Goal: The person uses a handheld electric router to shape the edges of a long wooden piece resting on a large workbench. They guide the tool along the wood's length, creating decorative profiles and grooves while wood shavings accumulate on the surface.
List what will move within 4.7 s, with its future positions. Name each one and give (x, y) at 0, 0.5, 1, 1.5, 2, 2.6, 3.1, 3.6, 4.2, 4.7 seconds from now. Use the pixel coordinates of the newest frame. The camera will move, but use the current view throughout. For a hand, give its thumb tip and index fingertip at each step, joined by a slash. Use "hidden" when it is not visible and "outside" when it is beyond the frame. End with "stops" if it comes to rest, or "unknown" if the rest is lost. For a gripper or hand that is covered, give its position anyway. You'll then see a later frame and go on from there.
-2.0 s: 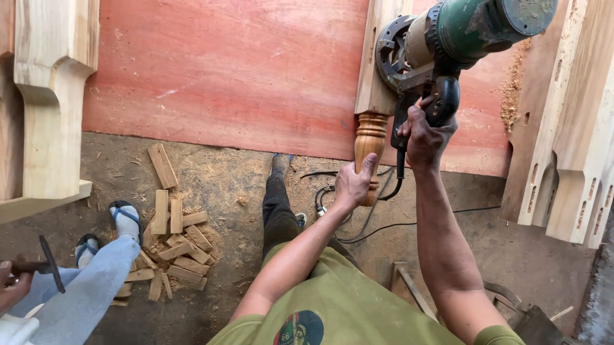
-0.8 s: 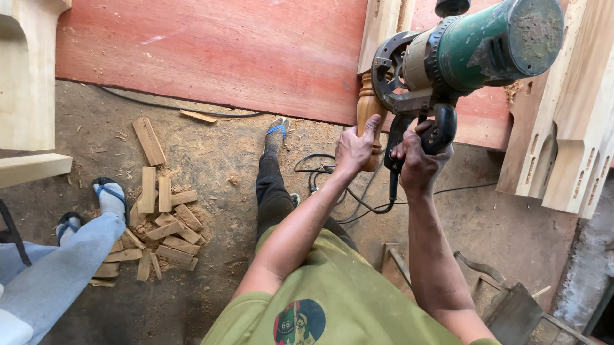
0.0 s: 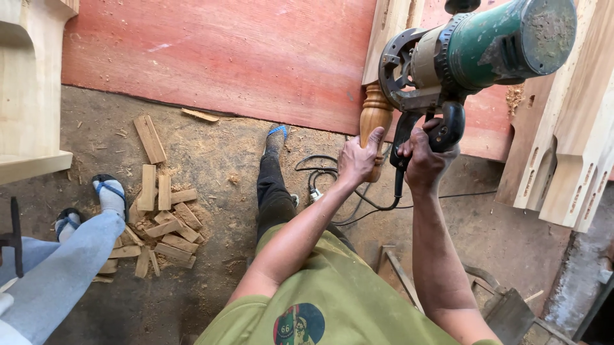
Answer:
green electric router: (462, 59) (467, 36) (471, 8) outside outside outside outside outside outside outside
wooden post with turned finial: (380, 38) (379, 39) (380, 35) (388, 26) (395, 18) (396, 4) outside outside outside outside
left hand: (379, 127)/(371, 150) (380, 127)/(370, 152) (382, 126)/(373, 151) (388, 124)/(378, 151) (390, 121)/(379, 150) (390, 118)/(377, 148) (384, 115)/(376, 141) (383, 120)/(371, 145) stops
right hand: (416, 128)/(422, 126) (421, 107)/(427, 104) (426, 83)/(433, 78) (434, 57)/(441, 51) (439, 31)/(446, 27) (444, 3)/outside outside outside outside outside

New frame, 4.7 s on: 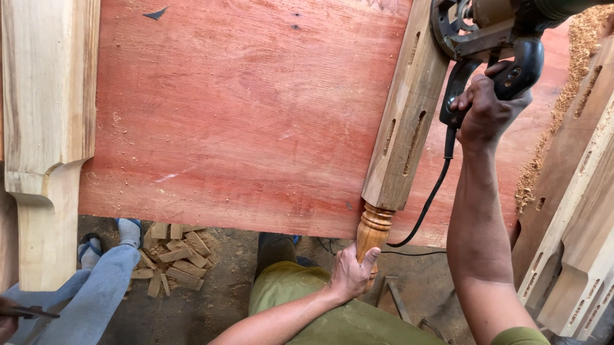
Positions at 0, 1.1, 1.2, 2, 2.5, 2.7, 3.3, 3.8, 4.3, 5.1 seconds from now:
green electric router: (504, 21) (499, 24) (498, 25) (473, 190) (504, 276) (513, 284) (516, 270) (511, 266) (512, 256) (508, 252)
wooden post with turned finial: (408, 105) (409, 104) (409, 101) (445, 74) (448, 76) (450, 80) (426, 50) (422, 48) (407, 20) outside
left hand: (377, 250)/(366, 259) (376, 249)/(366, 257) (376, 249)/(365, 257) (386, 269)/(361, 255) (379, 278)/(358, 252) (374, 284)/(363, 269) (348, 268)/(331, 247) (336, 278)/(319, 253) (346, 167)/(314, 172) (568, 45)/outside
right hand: (479, 79)/(489, 73) (481, 67)/(491, 60) (477, 66)/(489, 57) (435, 247)/(445, 239) (465, 321)/(472, 313) (471, 323)/(479, 315) (476, 317)/(480, 308) (474, 311)/(475, 307) (477, 305)/(478, 298) (473, 296)/(471, 292)

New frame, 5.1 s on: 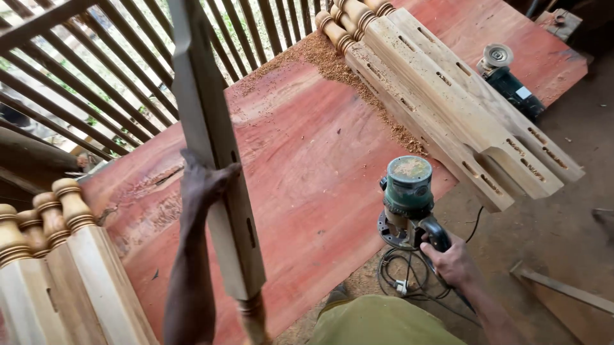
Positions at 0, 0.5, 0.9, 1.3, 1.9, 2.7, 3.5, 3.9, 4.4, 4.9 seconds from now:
green electric router: (408, 199) (412, 194) (406, 196) (401, 191) (307, 139) (218, 93) (217, 97) (220, 99) (234, 113) (258, 138)
wooden post with turned finial: (209, 139) (281, 194) (259, 175) (267, 181) (257, 180) (263, 176) (259, 178) (256, 180) (256, 185) (263, 193)
left hand: (239, 165)/(195, 157) (228, 199)/(257, 155) (257, 181)/(278, 175) (278, 193)/(299, 187) (313, 247)/(297, 240) (326, 220)/(275, 219) (315, 218)/(273, 218) (304, 218)/(272, 218) (292, 223)/(274, 216) (290, 227)/(277, 218)
right hand: (423, 244)/(423, 242) (432, 241)/(433, 243) (432, 238)/(432, 233) (426, 237)/(424, 230) (322, 182)/(324, 176) (241, 130)/(242, 124) (245, 128)/(246, 128) (246, 134)/(248, 132) (257, 151)/(256, 149) (280, 180)/(279, 177)

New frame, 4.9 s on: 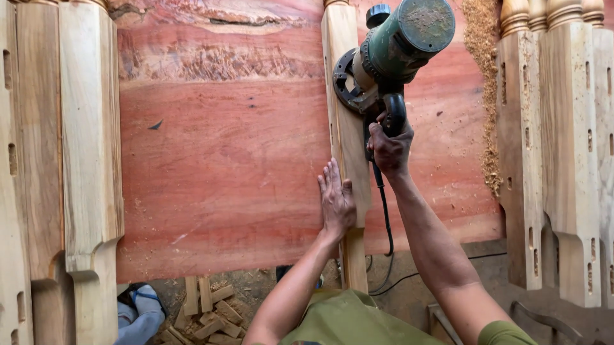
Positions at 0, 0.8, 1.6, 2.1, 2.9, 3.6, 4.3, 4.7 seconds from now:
green electric router: (390, 58) (392, 135) (399, 176) (401, 194) (398, 217) (395, 224) (395, 233) (396, 240)
wooden post with turned finial: (346, 125) (347, 154) (349, 165) (350, 167) (352, 176) (350, 181) (354, 179) (357, 180)
left hand: (350, 181)/(334, 160) (357, 270)/(353, 277) (350, 261)/(353, 274) (348, 261)/(352, 275) (338, 265)/(353, 277) (338, 267)/(351, 280) (340, 265)/(354, 276) (342, 263)/(356, 274)
right hand: (373, 123)/(375, 120) (378, 187)/(380, 185) (377, 229)/(381, 227) (374, 246)/(379, 245) (366, 260)/(372, 260) (364, 267)/(370, 267) (372, 286)/(378, 282) (372, 293)/(380, 290)

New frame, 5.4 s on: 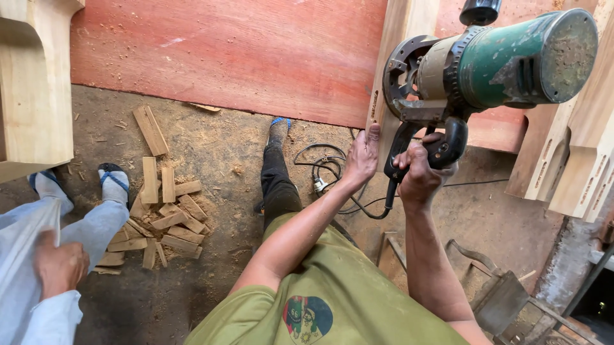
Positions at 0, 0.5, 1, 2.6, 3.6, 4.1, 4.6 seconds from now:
green electric router: (470, 75) (474, 62) (478, 53) (482, 6) outside outside outside
wooden post with turned finial: (397, 40) (393, 38) (392, 41) outside stops
left hand: (376, 124)/(376, 148) (376, 124)/(378, 147) (375, 125)/(376, 148) outside unknown
right hand: (413, 143)/(423, 139) (417, 131)/(427, 127) (430, 130)/(439, 125) (440, 88)/(449, 78) (442, 39)/(449, 37) (450, 13)/(456, 10) outside

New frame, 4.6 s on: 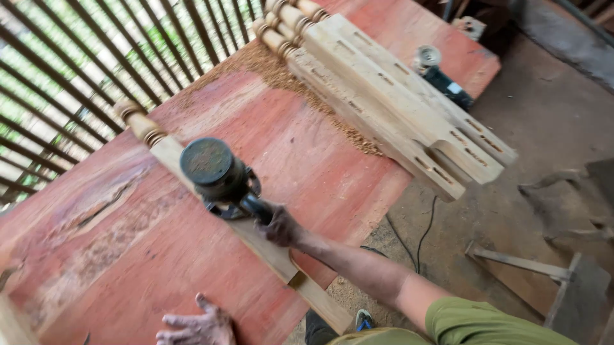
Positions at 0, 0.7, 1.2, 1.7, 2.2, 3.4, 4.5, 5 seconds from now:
green electric router: (219, 177) (202, 157) (187, 147) (176, 136) (162, 128) (146, 119) (306, 124) (316, 143)
left hand: (199, 294)/(166, 319) (195, 294)/(159, 319) (195, 295)/(160, 319) (194, 294)/(159, 318) (195, 295)/(157, 320) (193, 295)/(155, 320) (333, 285)/(313, 308) (326, 331)/outside
right hand: (256, 221)/(252, 214) (236, 202)/(232, 196) (223, 192)/(222, 189) (211, 180)/(211, 176) (199, 166)/(198, 164) (178, 146)/(176, 142) (336, 143)/(327, 135) (349, 166)/(337, 156)

